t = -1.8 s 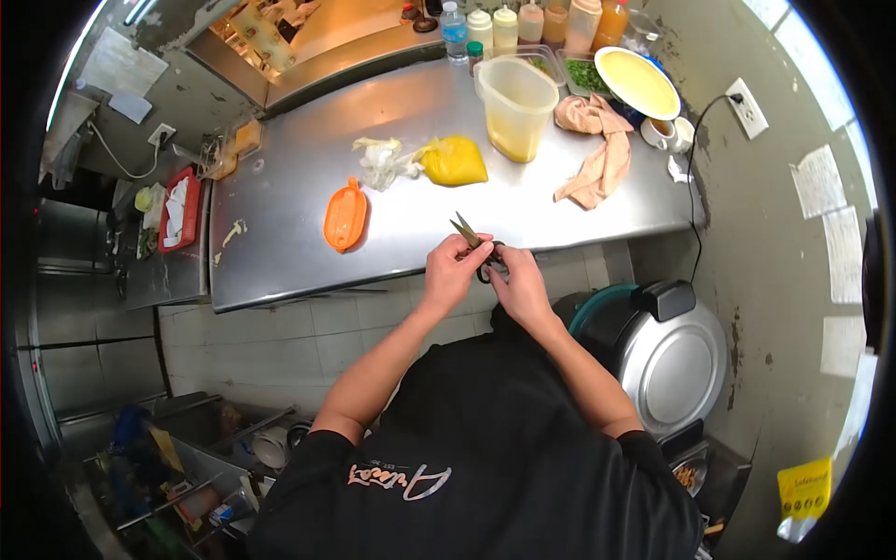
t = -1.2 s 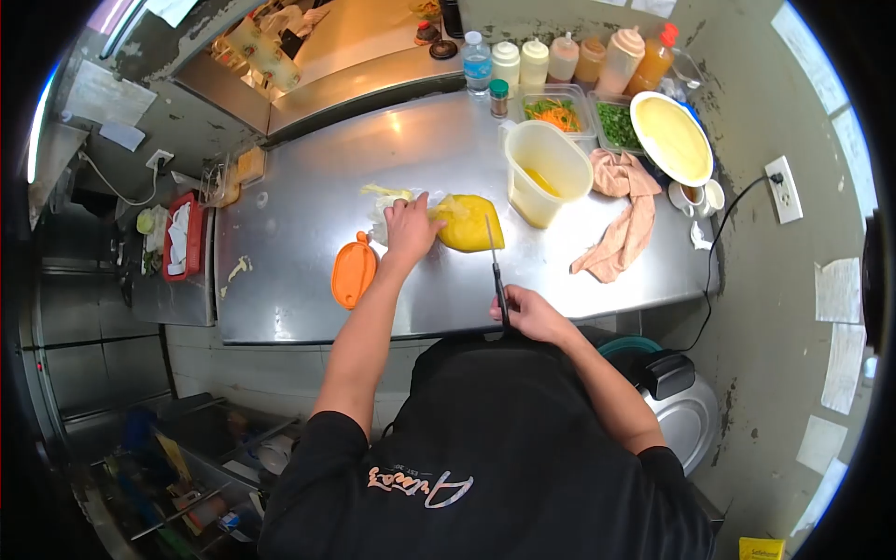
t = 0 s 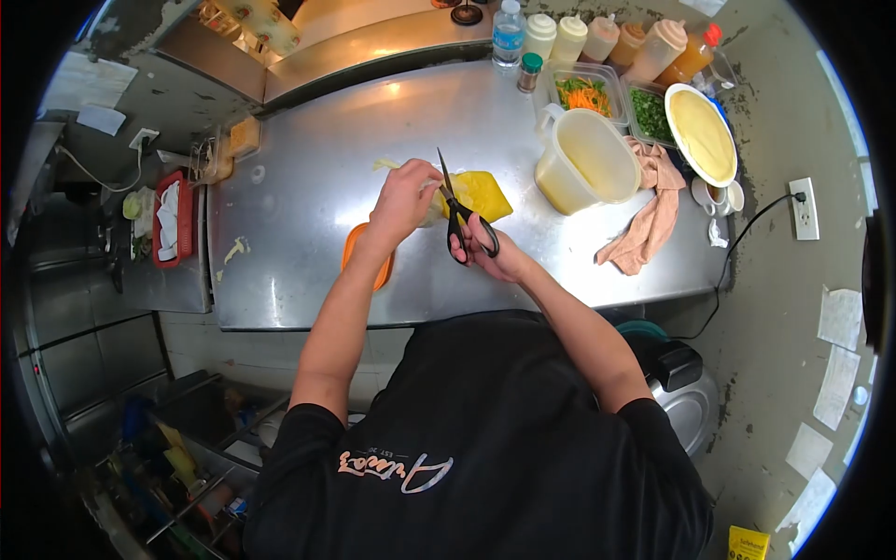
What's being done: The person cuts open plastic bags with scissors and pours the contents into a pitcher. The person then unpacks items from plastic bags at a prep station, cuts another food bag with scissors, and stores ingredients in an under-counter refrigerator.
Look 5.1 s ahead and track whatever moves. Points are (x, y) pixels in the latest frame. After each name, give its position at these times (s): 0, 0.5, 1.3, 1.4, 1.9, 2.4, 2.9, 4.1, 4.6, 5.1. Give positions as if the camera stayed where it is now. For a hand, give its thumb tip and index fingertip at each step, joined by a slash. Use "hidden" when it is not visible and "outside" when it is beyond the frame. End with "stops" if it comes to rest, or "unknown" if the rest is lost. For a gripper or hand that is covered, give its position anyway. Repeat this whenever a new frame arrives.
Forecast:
black-handled scissors: (456, 213) (460, 209) (519, 267) (515, 269) hidden hidden hidden hidden hidden hidden
small bag of yellow puree: (477, 196) (476, 195) (457, 194) (457, 194) (457, 194) hidden hidden hidden hidden hidden
left hand: (434, 184)/(433, 176) (430, 191)/(433, 186) (334, 346)/(328, 336) (338, 393)/(330, 384) (347, 417)/(353, 420) (289, 421)/(292, 421) (271, 421)/(271, 424) (93, 415)/(92, 415) (95, 420)/(95, 418) (112, 418)/(113, 423)
right hand: (475, 211)/(456, 246) (469, 204)/(460, 234) (518, 294)/(517, 271) (477, 328)/(474, 304) (294, 379)/(296, 360) (202, 332)/(206, 320) (166, 375)/(168, 369) (115, 388)/(116, 388) (112, 397)/(113, 396) (128, 424)/(128, 428)

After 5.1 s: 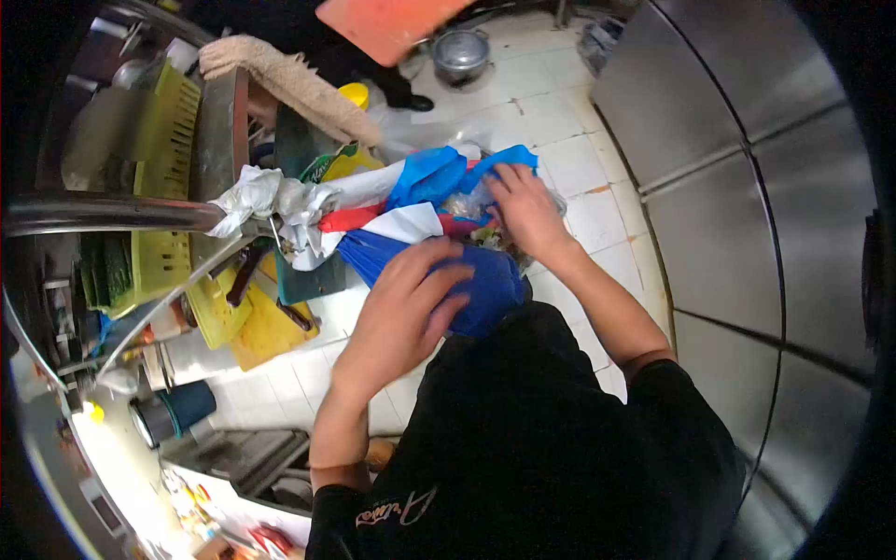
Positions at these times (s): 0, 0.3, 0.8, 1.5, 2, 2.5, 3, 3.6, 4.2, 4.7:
dark blue plastic bag: (469, 284) (473, 278) (473, 286) (473, 295) (472, 299) (408, 296) (394, 298) (444, 292) (435, 325) (423, 319)
light blue plastic bag: (455, 175) (452, 186) (465, 186) (459, 202) (462, 215) (479, 222) (470, 238) (463, 254) stops
white plastic bag: (367, 185) (367, 185) (367, 185) (367, 185) (367, 185) (367, 185) (367, 185) (389, 183) (404, 163) (381, 192)
left hand: (461, 309)/(465, 271) (449, 282)/(438, 240) (439, 287)/(428, 273) (446, 268)/(447, 253) (436, 276)/(447, 251) (478, 300)/(500, 271) (463, 330)/(480, 313) (435, 326)/(414, 311) (368, 335)/(367, 317) (372, 343)/(354, 311)
right hand: (498, 197)/(491, 180) (513, 174)/(514, 172) (516, 196)/(510, 173) (485, 195)/(485, 195) (482, 173)/(490, 192) (459, 172)/(467, 190) (446, 283)/(438, 271) (476, 185)/(452, 163) (466, 124)/(447, 114) (441, 289)/(421, 277)

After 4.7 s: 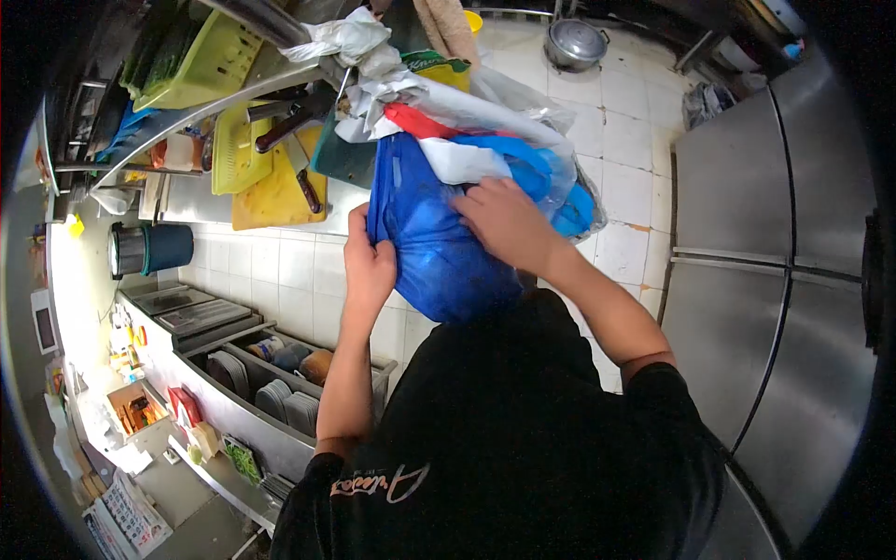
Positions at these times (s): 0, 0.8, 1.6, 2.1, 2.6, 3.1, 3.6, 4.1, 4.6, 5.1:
clear plastic bag: hidden hidden (512, 192) (460, 166) (433, 174) (402, 225) (432, 151) (395, 237) (381, 291) (284, 314)
dark blue plastic bag: (441, 245) (437, 237) (397, 310) (397, 310) (397, 310) (397, 310) (397, 310) (434, 284) (425, 252) (275, 341)
left hand: (377, 246)/(376, 207) (381, 235)/(367, 200) (491, 248)/(436, 144) (438, 205)/(430, 196) (388, 215)/(376, 213) (374, 219)/(371, 207) (383, 239)/(364, 217) (388, 215)/(373, 199) (363, 266)/(360, 257) (265, 302)/(266, 300)
right hand: (470, 226)/(457, 206) (445, 184)/(462, 178) (496, 134)/(483, 107) (554, 122)/(520, 100) (501, 149)/(495, 149) (446, 199)/(442, 161) (500, 141)/(496, 126) (428, 190)/(405, 180) (457, 207)/(434, 198) (252, 335)/(269, 319)

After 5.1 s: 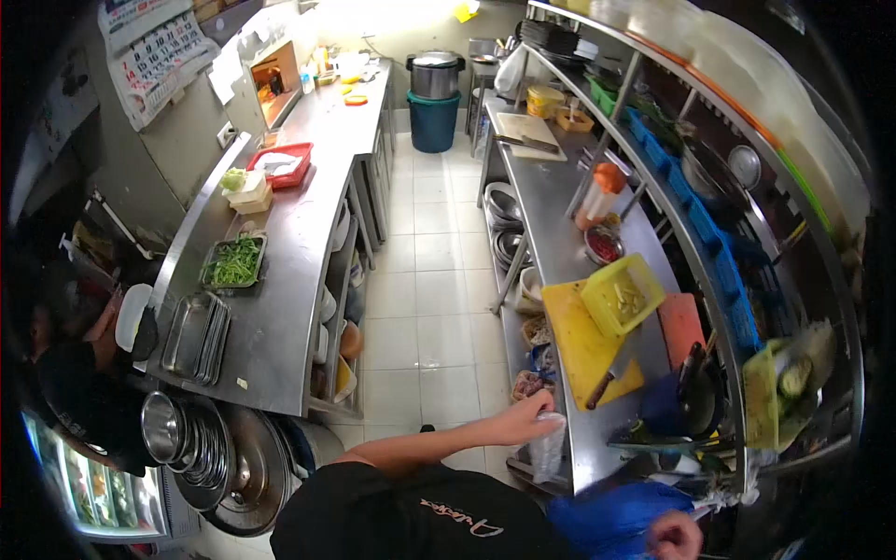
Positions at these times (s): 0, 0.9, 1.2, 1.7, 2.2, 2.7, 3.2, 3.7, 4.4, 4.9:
small bag of yellow puree: (346, 90) (346, 90) (346, 90) (346, 90) (346, 90) (346, 90) (346, 90) (339, 91) (333, 59) (340, 58)
clear plastic bag: (547, 445) (472, 192) (442, 133) (434, 94) (414, 69) (376, 44) (358, 56) (359, 61) (351, 81) (348, 72)
left hand: (557, 424)/(548, 414) (449, 178)/(452, 191) (406, 141)/(411, 146) (428, 92)/(430, 94) (406, 69)/(411, 68) (373, 47)/(373, 43) (349, 58)/(347, 58) (351, 62)/(348, 65) (340, 80)/(337, 85) (334, 71)/(331, 71)
right hand: (662, 538)/(657, 534) (508, 184)/(510, 180) (460, 118)/(459, 120) (437, 94)/(441, 91) (425, 70)/(419, 67) (387, 45)/(380, 41) (355, 75)/(346, 74) (337, 89)/(334, 92) (329, 56)/(327, 57) (334, 54)/(333, 55)

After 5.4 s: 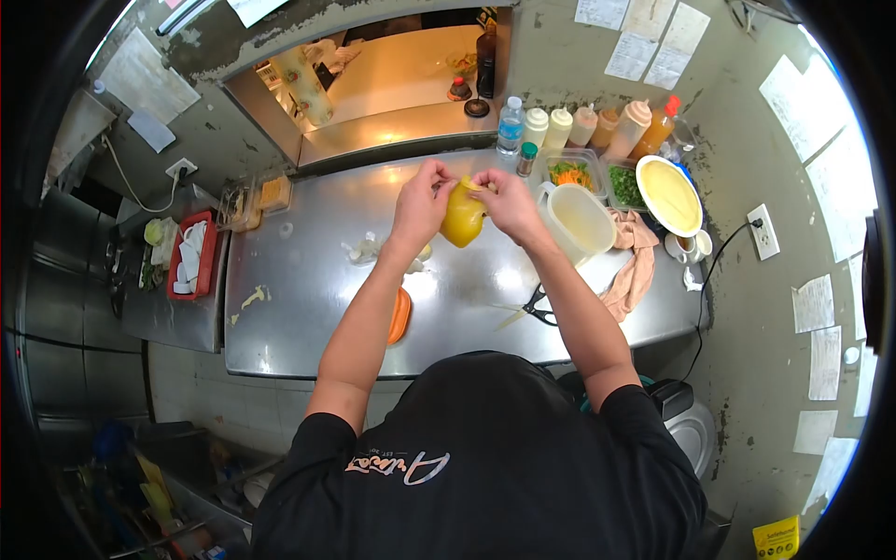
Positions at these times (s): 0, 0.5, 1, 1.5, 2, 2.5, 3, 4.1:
small bag of yellow puree: (463, 214) (463, 199) (466, 186) (475, 198) (480, 227) (492, 237) hidden (453, 325)
clear plastic bag: (451, 224) (437, 178) (445, 167) (472, 209) (482, 216) (480, 226) hidden (456, 303)
left hand: (451, 184)/(445, 177) (444, 182)/(434, 169) (434, 196)/(429, 193) (454, 184)/(448, 191) (489, 180)/(482, 180) (473, 220)/(471, 193) (471, 296)/(479, 293) (467, 289)/(474, 305)
right hand: (469, 192)/(473, 190) (472, 175)/(472, 171) (487, 164)/(486, 161) (497, 193)/(493, 184) (501, 213)/(509, 210) (496, 206)/(492, 203) (461, 307)/(455, 265) (450, 269)/(443, 277)

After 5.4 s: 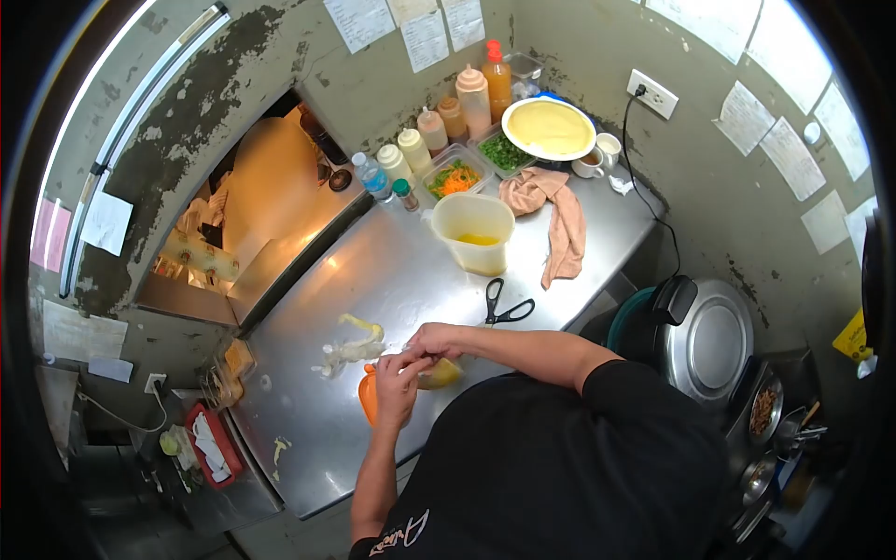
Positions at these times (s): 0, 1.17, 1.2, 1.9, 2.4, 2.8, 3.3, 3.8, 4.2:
small bag of yellow puree: (440, 374) (418, 359) (417, 359) (412, 369) (422, 372) (428, 366) (425, 362) (408, 379) (396, 378)
clear plastic bag: (433, 370) (418, 359) (417, 359) (414, 372) (419, 370) (424, 364) (419, 361) (406, 382) (394, 381)
orange pitcher lid: (370, 396) (370, 396) (370, 396) (370, 396) (370, 396) (370, 396) (370, 396) (382, 399) (338, 351)
left hand: (418, 374)/(420, 366) (412, 368)/(422, 369) (412, 369)/(423, 370) (420, 379)/(418, 379) (412, 371)/(409, 365) (407, 357)/(410, 356) (391, 353)/(395, 357) (373, 400)/(358, 398) (327, 353)/(327, 343)
right hand: (401, 356)/(407, 362) (433, 370)/(416, 367) (433, 371)/(417, 368) (421, 379)/(413, 375) (420, 364)/(419, 361) (417, 357)/(412, 352) (410, 360)/(409, 355) (419, 380)/(409, 370) (378, 351)/(373, 343)

